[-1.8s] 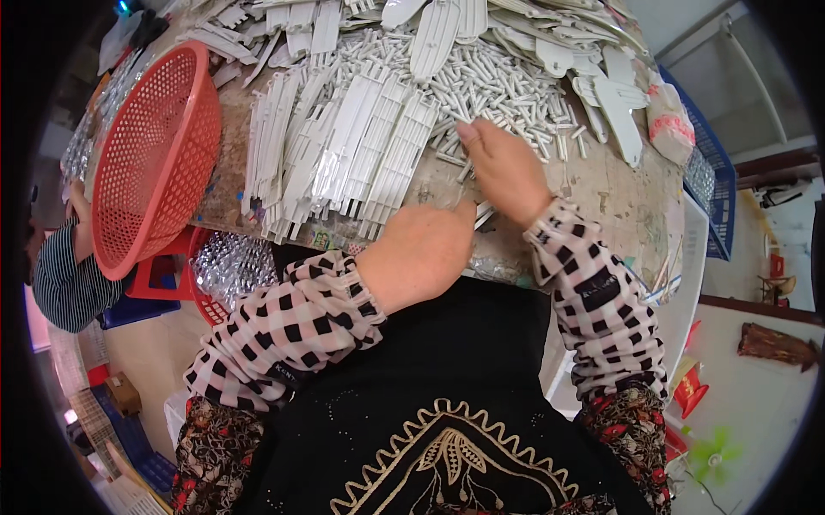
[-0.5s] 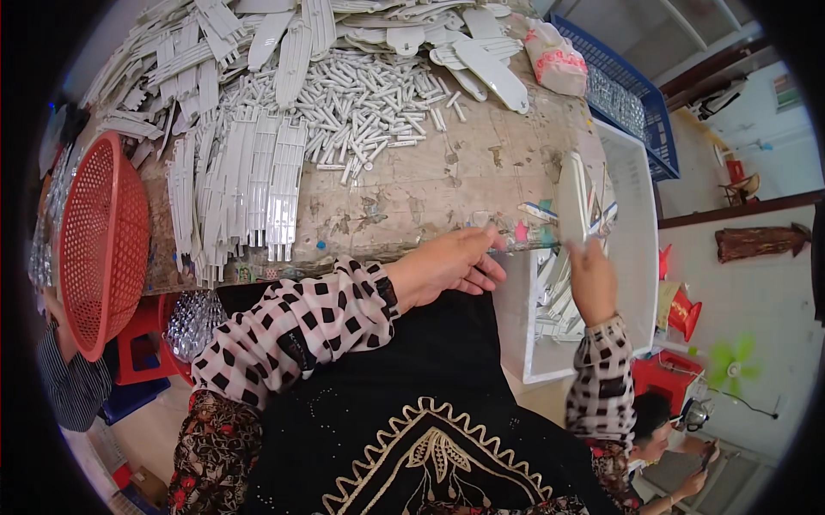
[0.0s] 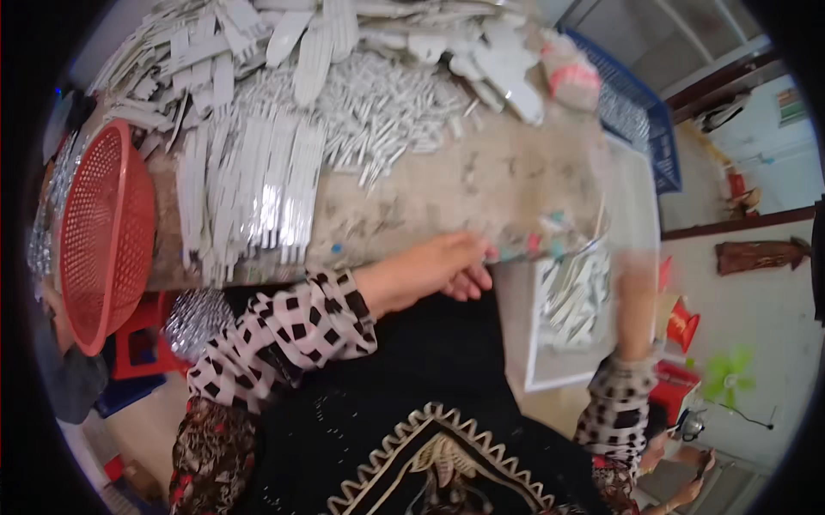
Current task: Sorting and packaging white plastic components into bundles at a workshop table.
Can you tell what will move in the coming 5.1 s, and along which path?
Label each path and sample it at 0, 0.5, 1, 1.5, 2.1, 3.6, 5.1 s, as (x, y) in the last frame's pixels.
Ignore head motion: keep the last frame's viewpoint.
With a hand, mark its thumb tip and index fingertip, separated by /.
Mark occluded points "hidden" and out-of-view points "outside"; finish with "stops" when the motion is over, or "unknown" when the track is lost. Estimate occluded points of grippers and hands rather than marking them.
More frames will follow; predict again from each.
white ribbed plastic strip: (303, 183) (303, 183) (305, 160) (349, 212) (367, 248) (329, 258) (361, 228)
white curved plastic cover: (513, 88) (513, 88) (504, 77) (448, 200) (403, 235) (344, 266) (367, 230)
left hand: (477, 245)/(488, 260) (308, 188)/(284, 169) (312, 191)/(284, 170) (339, 168)/(385, 166) (369, 208)/(389, 179) (358, 247)/(349, 244) (356, 241)/(351, 228)
right hand: (659, 281)/(659, 281) (624, 257)/(639, 240) (514, 107)/(525, 71) (444, 244)/(449, 194) (399, 287)/(406, 214) (384, 165)/(391, 153) (335, 144)/(353, 146)

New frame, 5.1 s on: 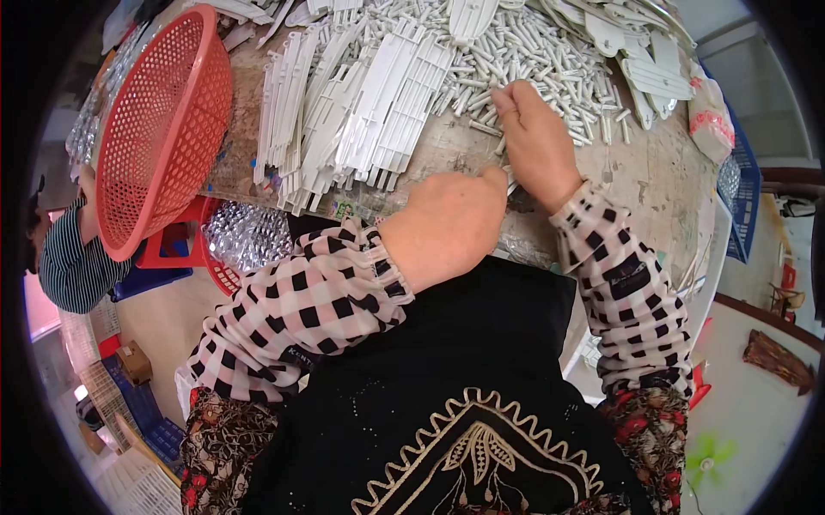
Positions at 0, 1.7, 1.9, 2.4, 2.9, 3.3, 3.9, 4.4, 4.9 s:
white ribbed plastic strip: (487, 201) (745, 353) hidden hidden hidden hidden hidden hidden hidden
white curved plastic cover: (495, 206) (750, 351) hidden hidden hidden hidden hidden hidden hidden
white ribbed plastic strip: (412, 109) (412, 109) (412, 109) (417, 85) (419, 103) (480, 184) (500, 217) (512, 236) (524, 211)
white curved plastic cover: (657, 80) (657, 80) (657, 80) (653, 81) (687, 145) (615, 229) (613, 247) (551, 235) (543, 223)
left hand: (478, 213)/(476, 196) (392, 99)/(391, 79) (410, 103)/(388, 76) (420, 114)/(391, 87) (436, 127)/(404, 88) (477, 119)/(530, 140) (505, 146)/(559, 164) (524, 218)/(538, 173) (539, 235)/(547, 196)
right hand: (489, 99)/(503, 109) (718, 364)/(725, 363) (686, 361)/(708, 357) (666, 111)/(663, 84) (677, 169)/(686, 156) (635, 241)/(647, 243) (575, 263)/(605, 208) (527, 268)/(536, 229) (546, 255)/(583, 197)

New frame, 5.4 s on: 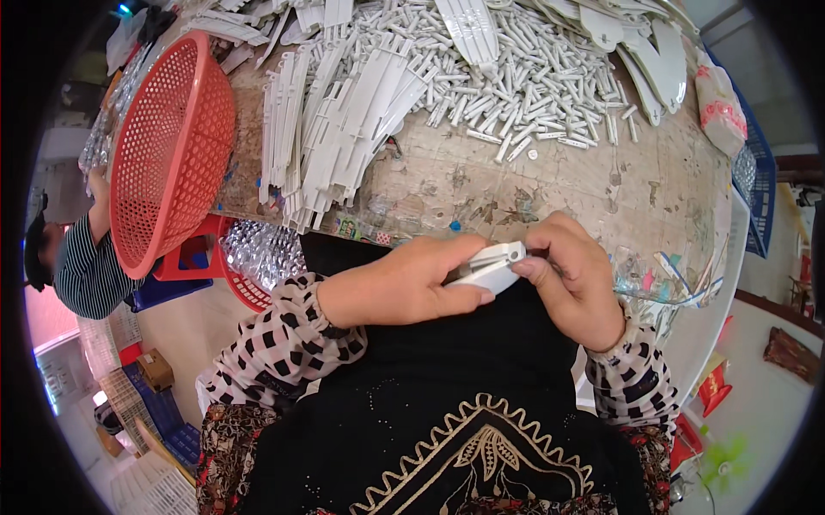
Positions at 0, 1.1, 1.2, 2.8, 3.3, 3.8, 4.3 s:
white ribbed plastic strip: (474, 261) hidden hidden (699, 266) (785, 294) hidden hidden
white curved plastic cover: (482, 279) hidden hidden (719, 283) (797, 315) hidden hidden
left hand: (489, 299)/(483, 273) (458, 225)/(458, 212) (458, 225)/(458, 212) (586, 215)/(587, 228) (349, 107)/(354, 87) (359, 125)/(333, 107) (355, 114)/(346, 111)
right hand: (523, 266)/(525, 250) (496, 195)/(503, 185) (496, 195)/(504, 185) (722, 308)/(730, 310) (746, 322)/(754, 318) (709, 192)/(713, 178) (640, 65)/(653, 41)

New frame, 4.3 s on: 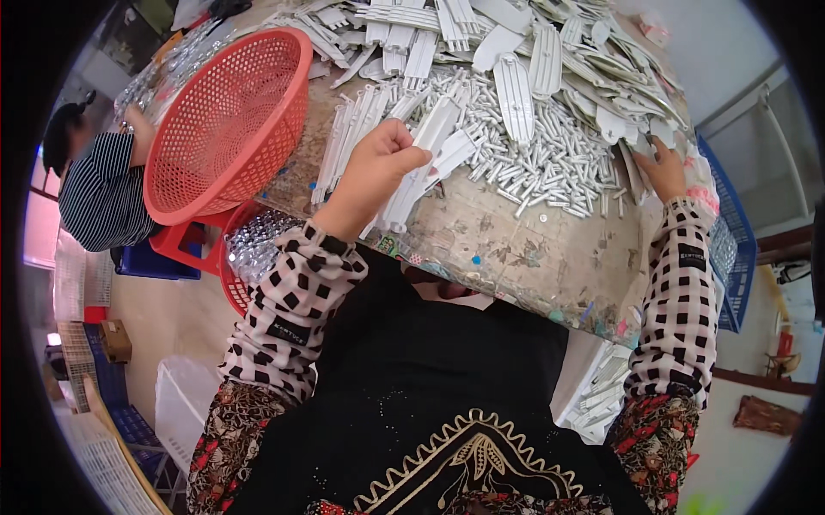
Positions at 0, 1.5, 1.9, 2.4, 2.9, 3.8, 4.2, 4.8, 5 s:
white ribbed plastic strip: (419, 161) (495, 193) (488, 231) (520, 265) (508, 256) (464, 279) (456, 275) (482, 235) (487, 234)
white curved plastic cover: (638, 165) (550, 278) (551, 271) (545, 268) (531, 255) (468, 293) (460, 287) (485, 242) (490, 241)
left hand: (426, 152)/(417, 149) (482, 164)/(495, 126) (490, 160)/(525, 160) (538, 220)/(556, 200) (540, 228)/(548, 196) (490, 296)/(495, 282) (485, 287)/(490, 273) (476, 255)/(468, 238) (470, 248)/(469, 238)
right hand: (636, 155)/(650, 135) (576, 281)/(534, 258) (537, 303)/(555, 248) (531, 313)/(550, 260) (524, 294)/(560, 244) (628, 491)/(561, 460) (574, 501)/(513, 474) (549, 202)/(547, 193) (546, 199)/(544, 189)

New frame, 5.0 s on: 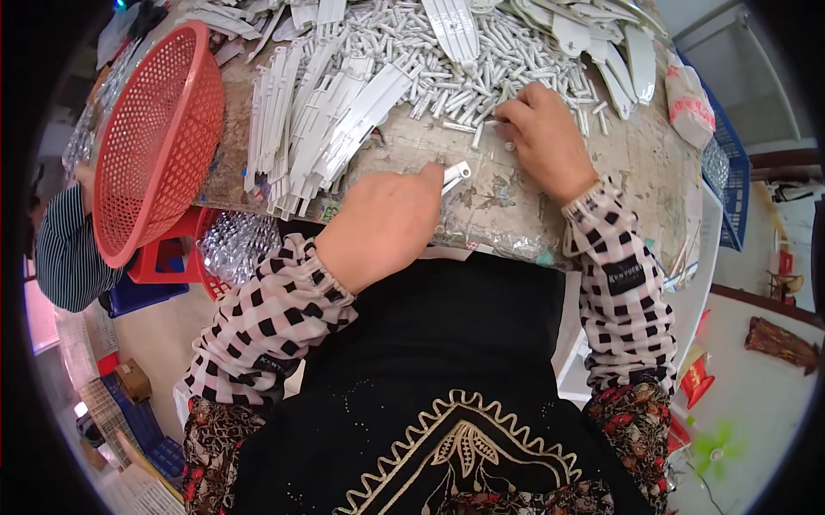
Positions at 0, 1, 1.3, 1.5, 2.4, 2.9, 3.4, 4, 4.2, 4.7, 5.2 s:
white ribbed plastic strip: (445, 178) (452, 174) (448, 176) (451, 178) (690, 248) (787, 273) hidden hidden hidden hidden hidden
white curved plastic cover: (449, 185) (455, 182) (452, 181) (453, 185) (693, 249) (792, 270) hidden hidden hidden hidden hidden
white curved plastic cover: (452, 26) (452, 26) (452, 26) (452, 26) (452, 26) (452, 26) (452, 26) (444, 14) (452, 16) (513, 30) (553, 208)
small white plastic pin: hidden hidden hidden (564, 174) (564, 174) (564, 174) (564, 174) (541, 148) hidden hidden hidden
left hand: (425, 200)/(421, 187) (426, 197)/(426, 190) (423, 198)/(424, 190) (431, 197)/(432, 185) (591, 262)/(585, 275) (568, 235)/(571, 251) (500, 210)/(513, 206) (450, 55)/(432, 41) (460, 57)/(438, 39) (453, 37)/(460, 33) (371, 135)/(346, 109)
right hand: (509, 124)/(504, 113) (445, 87)/(454, 99) (422, 95)/(439, 108) (433, 93)/(447, 103) (693, 275)/(699, 276) (756, 315)/(758, 308) (661, 238)/(665, 218) (546, 151)/(552, 137) (507, 86)/(509, 66) (474, 37)/outside (534, 237)/(572, 183)

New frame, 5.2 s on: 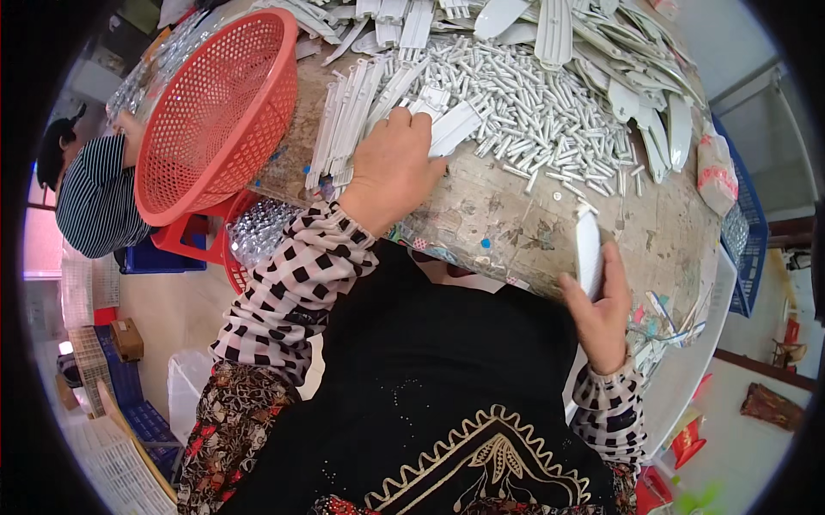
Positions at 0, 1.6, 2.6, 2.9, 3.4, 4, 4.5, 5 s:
white curved plastic cover: (588, 255) (580, 293) (546, 247) (554, 251) (522, 268) (516, 223) (512, 225) (507, 221)
white ribbed plastic strip: (438, 136) (492, 133) (510, 249) (541, 243) (513, 256) (514, 216) (510, 217) (505, 211)
small white plastic pin: hidden (597, 205) (597, 205) (597, 205) (597, 205) (541, 211) (532, 210) hidden
left hand: (436, 163)/(418, 133) (449, 70)/(513, 56) (532, 207)/(549, 185) (537, 260)/(556, 221) (512, 284)/(500, 264) (494, 239)/(484, 225) (488, 243)/(480, 230) (493, 231)/(485, 217)
right hand: (567, 279)/(606, 235) (592, 309)/(562, 245) (508, 286)/(556, 215) (561, 272)/(585, 226) (567, 253)/(571, 239) (554, 225)/(555, 219) (532, 141)/(543, 159) (530, 133)/(532, 139)

